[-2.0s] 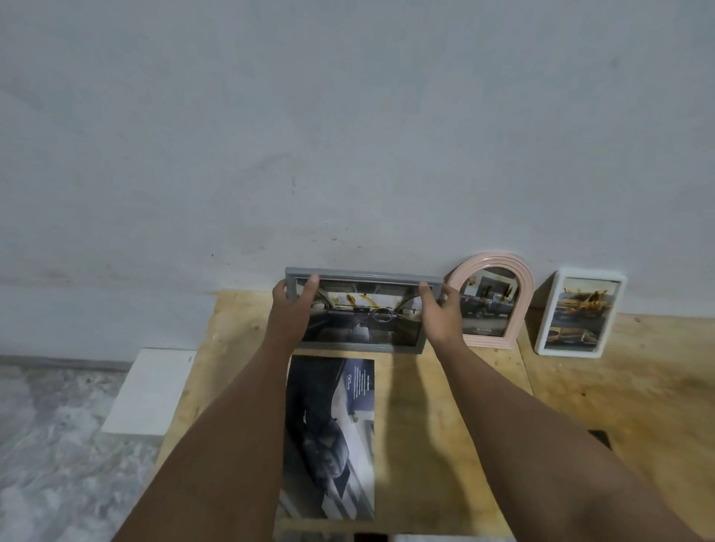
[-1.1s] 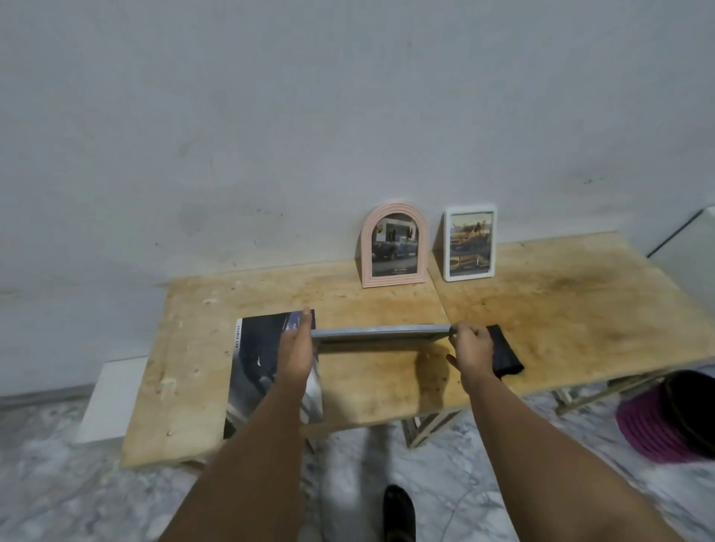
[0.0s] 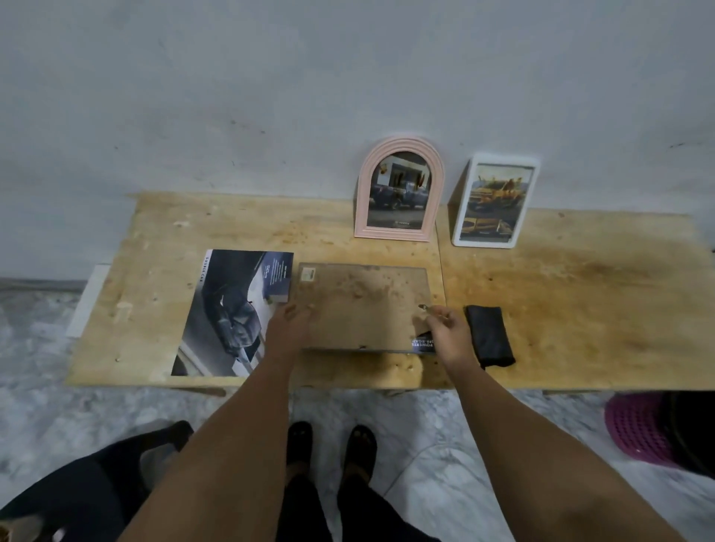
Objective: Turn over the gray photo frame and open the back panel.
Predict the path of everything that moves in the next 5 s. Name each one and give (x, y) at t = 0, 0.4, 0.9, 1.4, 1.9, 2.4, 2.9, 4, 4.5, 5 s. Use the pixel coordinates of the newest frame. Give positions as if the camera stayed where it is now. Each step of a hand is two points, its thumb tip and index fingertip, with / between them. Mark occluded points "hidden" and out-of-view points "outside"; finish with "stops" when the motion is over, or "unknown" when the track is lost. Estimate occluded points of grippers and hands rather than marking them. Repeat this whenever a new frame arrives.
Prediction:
brown cardboard back panel: (361, 307) (362, 310) (361, 309) (362, 308) (362, 307) (363, 306) (364, 305) (370, 308) (378, 310) (385, 309)
left hand: (309, 307)/(306, 310) (318, 337)/(308, 312) (316, 326)/(305, 305) (313, 328)/(305, 304) (318, 328)/(306, 305) (319, 329)/(308, 305) (321, 327)/(306, 312) (316, 324)/(306, 312) (317, 323)/(310, 317) (323, 326)/(315, 312)
right hand: (428, 318)/(430, 313) (428, 330)/(423, 336) (430, 330)/(428, 336) (434, 337)/(428, 335) (424, 326)/(422, 327) (428, 322)/(427, 321) (426, 309)/(427, 321) (434, 308)/(438, 311) (442, 307)/(443, 312) (450, 305)/(455, 300)

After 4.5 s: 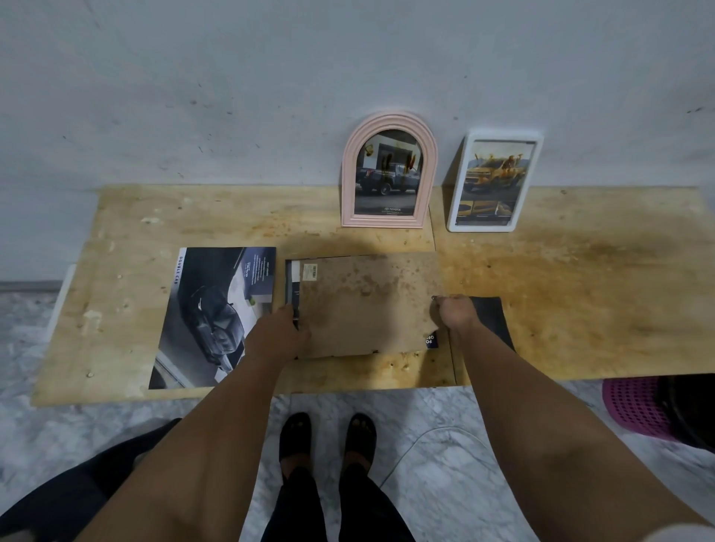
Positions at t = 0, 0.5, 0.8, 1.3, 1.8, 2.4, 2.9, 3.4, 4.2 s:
brown cardboard back panel: (370, 305) (377, 304) (375, 304) (376, 306) (376, 305) (377, 303) (380, 301) (403, 305) (515, 291)
left hand: (303, 326)/(296, 319) (311, 329)/(302, 313) (328, 364)/(284, 300) (329, 358)/(287, 298) (328, 359)/(289, 297) (319, 359)/(289, 297) stops
right hand: (438, 300)/(439, 305) (446, 299)/(452, 292) (441, 303)/(450, 292) (448, 308)/(454, 292) (451, 306)/(457, 287) (453, 302)/(457, 283) (456, 300)/(457, 279) (475, 307)/(480, 288) (604, 298)/(601, 276)

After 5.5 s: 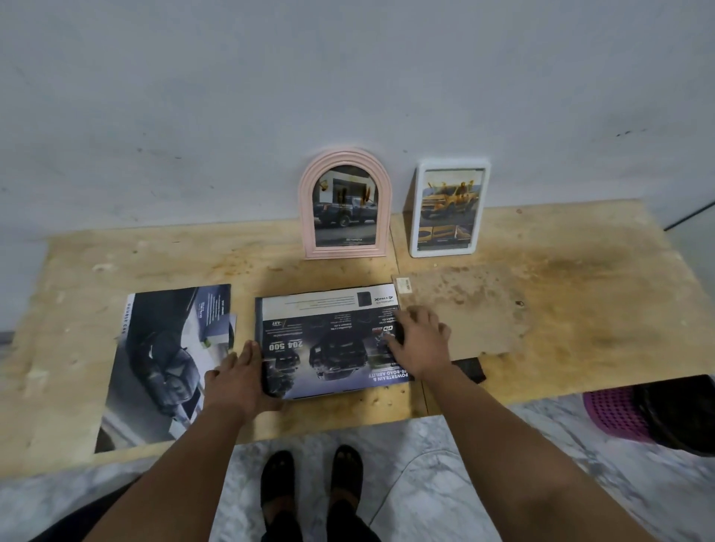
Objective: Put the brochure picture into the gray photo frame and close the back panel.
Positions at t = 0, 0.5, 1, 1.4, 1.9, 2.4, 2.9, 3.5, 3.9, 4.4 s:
gray photo frame: (332, 342) (331, 343) (332, 343) (332, 342) (334, 342) (334, 342) (334, 340) (335, 340) (323, 354) (323, 354)
dark brochure page with black trucks and white strip: (334, 341) (325, 341) (322, 342) (321, 342) (319, 342) (320, 343) (316, 342) (314, 340) (321, 346) (323, 358)
left hand: (287, 400)/(252, 336) (286, 401)/(251, 337) (285, 401)/(250, 336) (285, 402)/(250, 337) (285, 402)/(251, 337) (285, 401)/(251, 338) (285, 402)/(251, 338) (286, 401)/(250, 337) (288, 343)/(260, 336) (246, 328)/(253, 337)
right hand: (387, 335)/(397, 311) (364, 349)/(398, 302) (365, 348)/(394, 303) (366, 348)/(394, 302) (372, 342)/(385, 310) (370, 344)/(392, 309) (370, 321)/(389, 290) (375, 320)/(386, 289) (398, 305)/(393, 284) (403, 280)/(403, 248)

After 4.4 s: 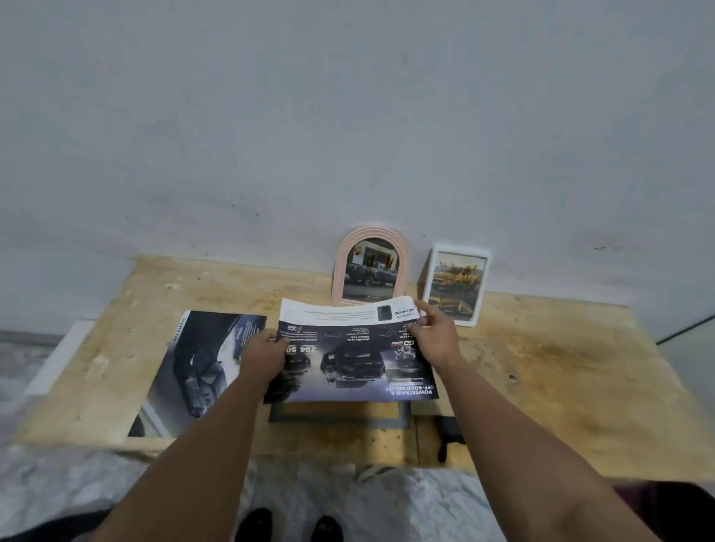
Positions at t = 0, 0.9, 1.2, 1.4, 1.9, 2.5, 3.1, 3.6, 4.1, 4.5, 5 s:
dark brochure page with black trucks and white strip: (350, 352) (166, 368) (130, 368) (125, 366) (125, 371) (120, 373) (119, 366) (125, 366) stops
left hand: (282, 345)/(285, 353) (52, 408)/(48, 379) (10, 396)/(18, 385) (13, 396)/(17, 391) (31, 412)/(29, 411) (58, 422)/(37, 415) (114, 426)/(103, 403) (128, 426)/(108, 396) (109, 401)/(80, 380) (109, 402)/(82, 385) (120, 407)/(96, 384)
right hand: (410, 329)/(413, 304) (230, 333)/(218, 312) (185, 317)/(175, 299) (161, 316)/(153, 301) (154, 321)/(145, 311) (174, 316)/(178, 295) (210, 357)/(230, 315) (214, 355)/(233, 312) (214, 355)/(229, 313) (214, 356)/(230, 315) (218, 354)/(233, 323)

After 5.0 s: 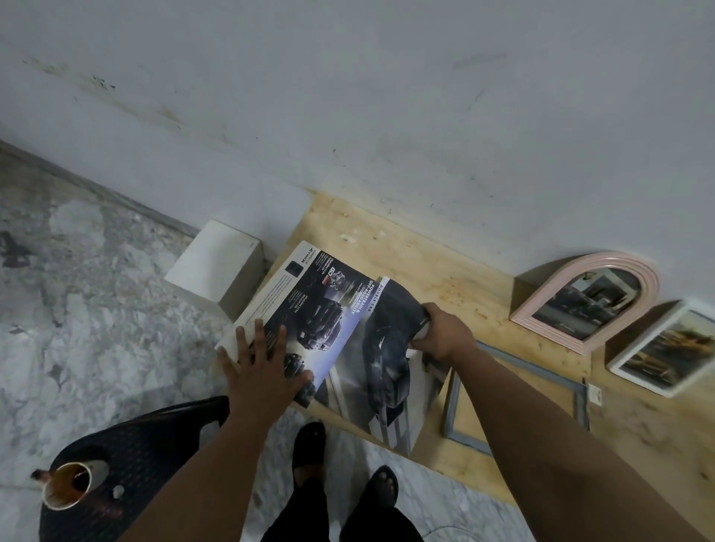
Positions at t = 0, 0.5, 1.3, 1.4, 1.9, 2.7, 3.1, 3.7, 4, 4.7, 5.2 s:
brown cardboard back panel: (651, 449) (651, 449) (651, 449) (651, 449) (651, 449) (651, 449) (651, 449) (628, 449) (628, 450) (662, 439) (534, 406)
brochure picture of car interior: (383, 361) (468, 365) (538, 414) (536, 418) (545, 421) (540, 417) (553, 423) (542, 420) (549, 421) (563, 428) (522, 400)
left hand: (309, 373)/(280, 333) (411, 338)/(399, 337) (481, 385)/(477, 363) (476, 390)/(471, 367) (500, 403)/(480, 384) (491, 422)/(477, 382) (491, 417)/(475, 385) (486, 410)/(468, 371) (489, 409)/(468, 370) (492, 414)/(462, 378) (481, 401)/(465, 379)
right hand: (407, 346)/(419, 311) (514, 354)/(505, 351) (604, 448)/(602, 432) (599, 452)/(597, 435) (601, 466)/(593, 445) (561, 450)/(563, 424) (609, 433)/(611, 418) (684, 459)/(714, 487) (688, 465)/outside outside (629, 440)/(625, 424)

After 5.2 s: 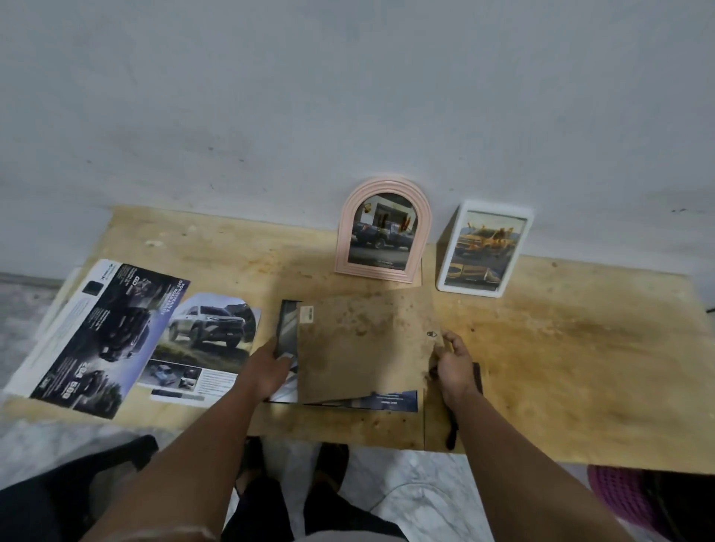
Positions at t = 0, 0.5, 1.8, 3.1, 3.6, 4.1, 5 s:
brown cardboard back panel: (366, 345) (350, 353) (343, 355) stops
left hand: (289, 357)/(283, 341) (289, 359)/(285, 341) (327, 354)/(315, 314) (333, 360)/(313, 314) (308, 376)/(292, 332) (312, 379)/(286, 334) (297, 377)/(288, 334)
right hand: (440, 348)/(436, 334) (406, 369)/(418, 355) (346, 360)/(367, 323) (345, 366)/(377, 315) (365, 381)/(392, 345) (364, 382)/(390, 345) (376, 387)/(408, 348)

